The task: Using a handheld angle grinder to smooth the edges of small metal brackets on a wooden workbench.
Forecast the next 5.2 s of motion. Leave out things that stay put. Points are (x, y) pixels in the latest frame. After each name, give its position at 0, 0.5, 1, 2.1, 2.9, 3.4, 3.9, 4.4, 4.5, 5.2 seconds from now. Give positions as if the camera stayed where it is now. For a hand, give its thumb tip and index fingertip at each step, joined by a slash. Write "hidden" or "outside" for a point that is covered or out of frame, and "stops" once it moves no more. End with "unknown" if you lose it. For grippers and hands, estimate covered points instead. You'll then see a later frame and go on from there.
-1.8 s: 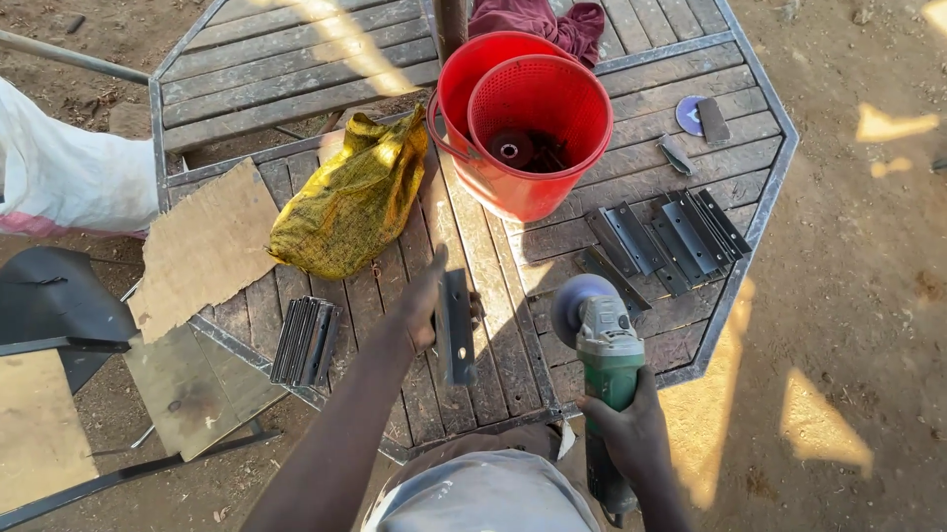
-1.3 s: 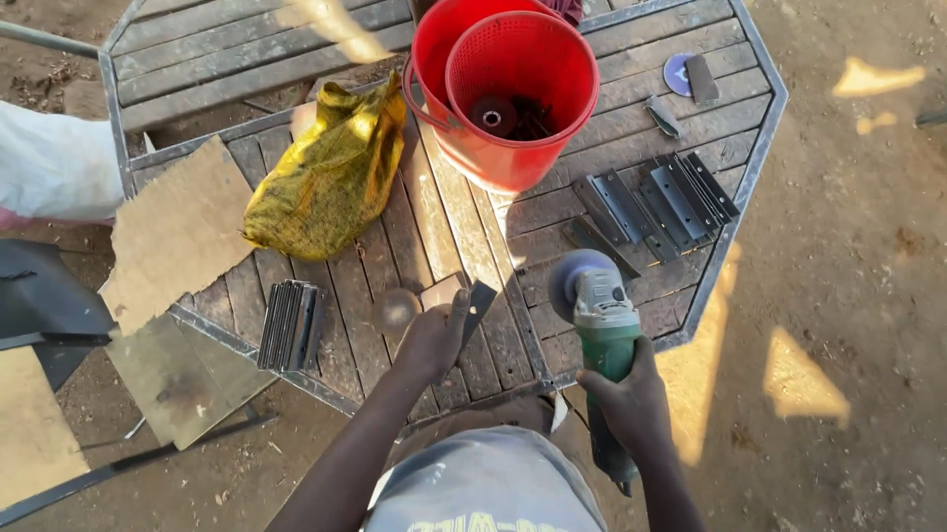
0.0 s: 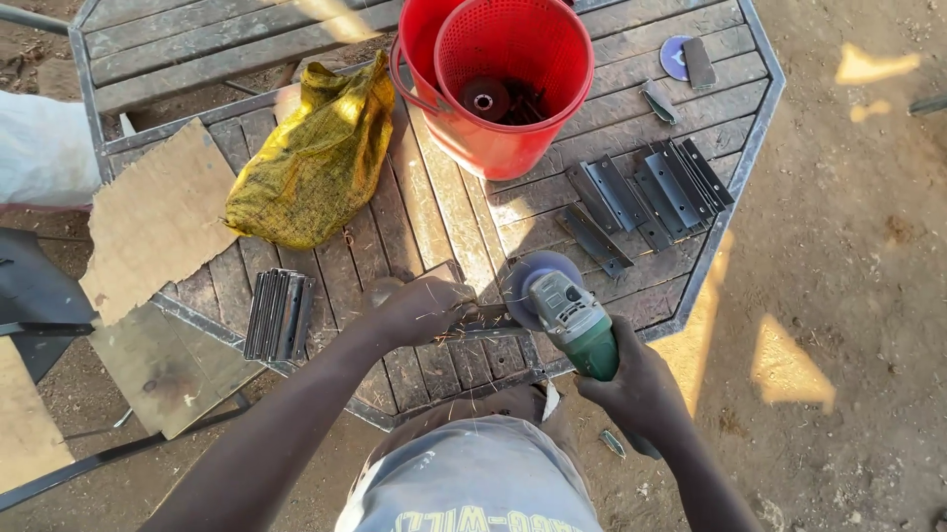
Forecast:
green angle grinder: (583, 340) (590, 330) (574, 334) (520, 309) (602, 329) (707, 394) (770, 414) (729, 339) (697, 329) (545, 361)
dark metal bracket with holes: (476, 316) (464, 297) (364, 362) (240, 309) hidden hidden hidden hidden hidden hidden
dark metal bracket with holes: (595, 241) (595, 241) (595, 241) (595, 241) (595, 241) (595, 241) (596, 240) (525, 276) (523, 292) (440, 335)
left hand: (474, 307)/(439, 324) (449, 295)/(456, 299) (375, 358)/(362, 362) (232, 306)/(238, 313) (291, 282)/(270, 283) (581, 250)/(570, 269) (597, 234)/(573, 227) (510, 254)/(519, 279) (508, 264)/(512, 296) (429, 302)/(430, 335)
right hand: (579, 381)/(595, 336) (586, 374)/(607, 326) (557, 370)/(585, 340) (497, 342)/(534, 322) (581, 348)/(606, 333) (685, 398)/(703, 394) (752, 422)/(765, 412) (712, 364)/(727, 342) (678, 358)/(691, 325) (529, 397)/(548, 354)

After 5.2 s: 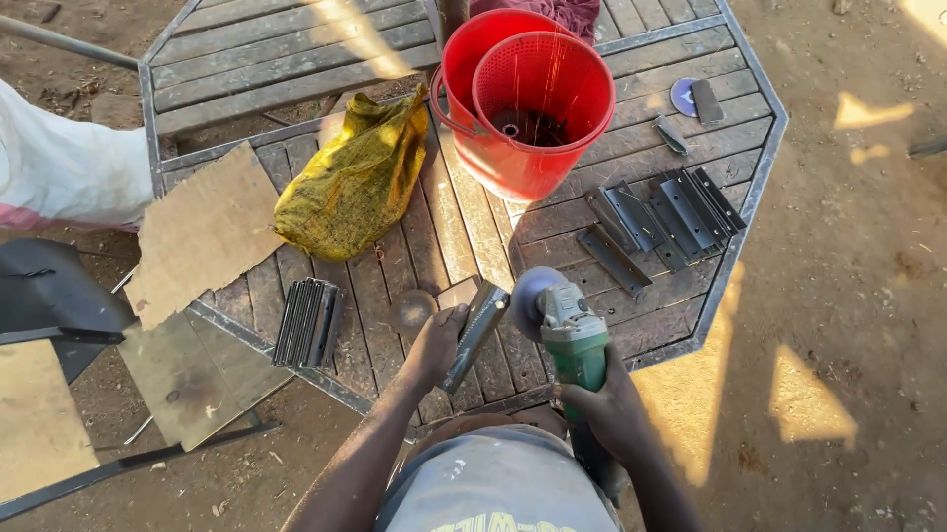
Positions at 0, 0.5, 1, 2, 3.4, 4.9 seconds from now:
green angle grinder: (577, 358) (573, 378) (593, 383) (590, 381) stops
dark metal bracket with holes: (473, 335) (460, 342) (466, 320) (474, 325) (458, 275) (457, 291)
left hand: (465, 303)/(465, 335) (456, 309)/(442, 336) (456, 314)/(455, 329) (463, 320)/(464, 335) (448, 238)/(442, 237) (452, 249)/(447, 269)
right hand: (563, 391)/(579, 353) (562, 413)/(567, 372) (582, 415)/(591, 378) (581, 427)/(602, 393) (571, 416)/(594, 364) (573, 418)/(591, 362)

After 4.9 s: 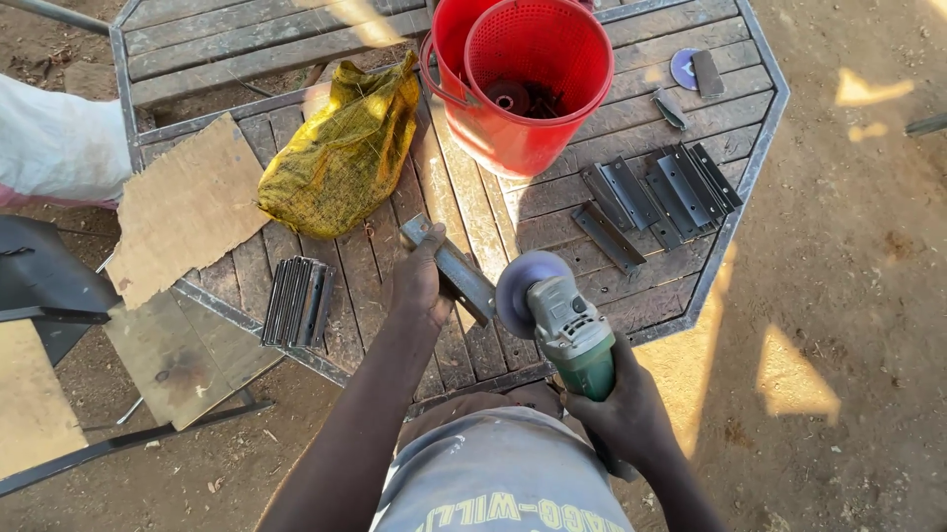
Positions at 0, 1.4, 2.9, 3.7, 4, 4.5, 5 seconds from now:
green angle grinder: (580, 355) (590, 350) (621, 352) (638, 347) stops
dark metal bracket with holes: (450, 269) (455, 265) (441, 280) (508, 326) (507, 340) (495, 319) (493, 306)
left hand: (444, 226)/(440, 246) (442, 238)/(437, 229) (412, 234)/(387, 238) (505, 323)/(503, 343) (507, 334)/(499, 335) (488, 316)/(483, 316) (482, 305)/(474, 311)
right hand: (567, 397)/(586, 341) (577, 390)/(601, 338) (603, 387)/(614, 352) (621, 380)/(634, 338) (603, 378)/(627, 330) (617, 375)/(630, 325) (632, 376)/(626, 325)

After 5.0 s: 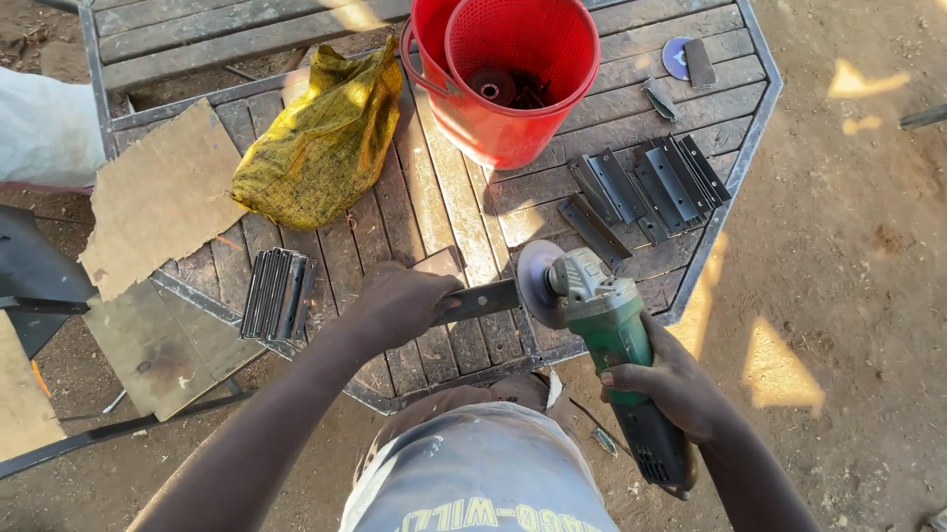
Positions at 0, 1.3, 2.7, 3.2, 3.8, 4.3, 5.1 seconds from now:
green angle grinder: (611, 340) (604, 346) (612, 360) (586, 358) (603, 352) (613, 356) (613, 343)
dark metal bracket with holes: (468, 303) (469, 296) (425, 243) (443, 247) (425, 235) (418, 231) (514, 179)
left hand: (456, 302)/(448, 307) (464, 292)/(445, 302) (416, 211)/(407, 205) (427, 208)/(425, 216) (392, 202)/(414, 200) (368, 196)/(382, 196) (449, 97)/(413, 88)
right hand: (604, 377)/(601, 323) (588, 390)/(603, 336) (589, 397)/(612, 362) (568, 405)/(592, 339) (579, 394)/(611, 338) (588, 392)/(612, 335) (612, 367)/(582, 337)

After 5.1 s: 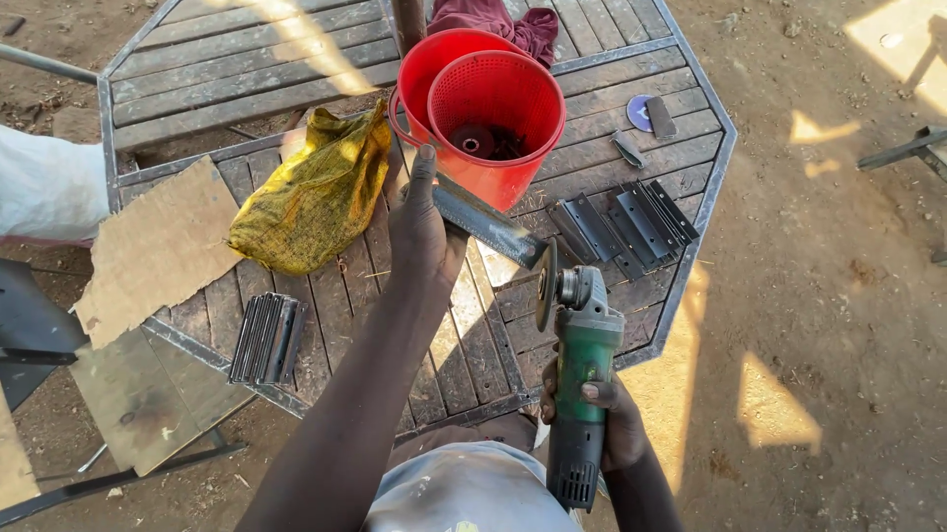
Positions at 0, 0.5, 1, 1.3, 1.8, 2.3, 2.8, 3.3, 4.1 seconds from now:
green angle grinder: (583, 369) (580, 371) (566, 377) (569, 360) (556, 366) (599, 379) (594, 389) (584, 390) (576, 384)
dark metal bracket with holes: (485, 222) (470, 232) (453, 220) (455, 220) (458, 223) (469, 225) (482, 239) (458, 250) (407, 256)
left hand: (423, 153)/(395, 145) (432, 157)/(419, 187) (389, 151)/(387, 148) (403, 153)/(412, 135) (404, 161)/(391, 147) (402, 156)/(421, 136) (427, 167)/(433, 137) (407, 183)/(398, 154) (322, 214)/(352, 185)
right hand: (582, 392)/(555, 366) (580, 397)/(554, 364) (557, 415)/(559, 369) (548, 401)/(566, 355) (543, 412)/(560, 360) (601, 410)/(565, 380) (605, 415)/(560, 372) (585, 422)/(564, 388) (567, 412)/(569, 376)

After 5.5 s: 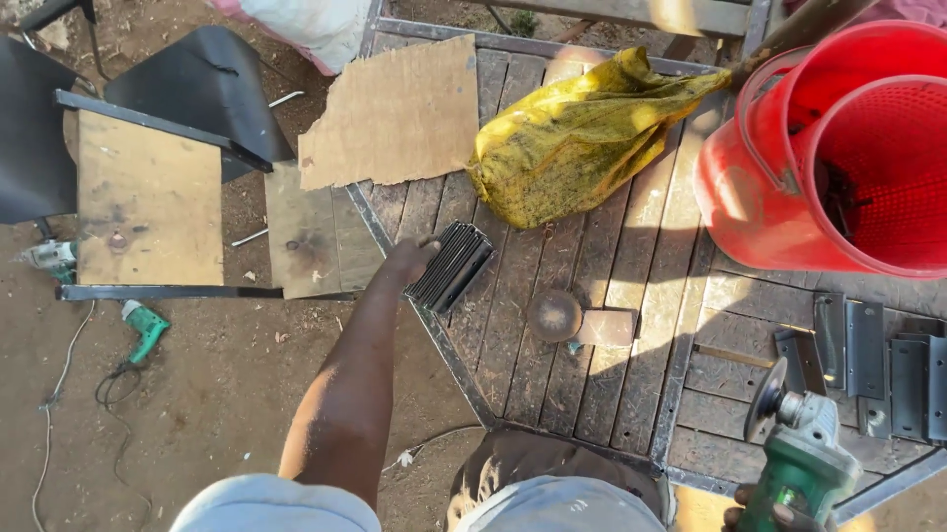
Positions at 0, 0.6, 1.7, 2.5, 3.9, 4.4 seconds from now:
dark metal bracket with holes: (800, 364) (800, 364) (800, 364) (807, 439) (825, 509) (852, 489)
left hand: (436, 239)/(431, 243) (659, 371)/(654, 370) (793, 400)/(789, 404) (807, 408)/(802, 430) (834, 468)/(810, 491) (845, 508)/(835, 497)

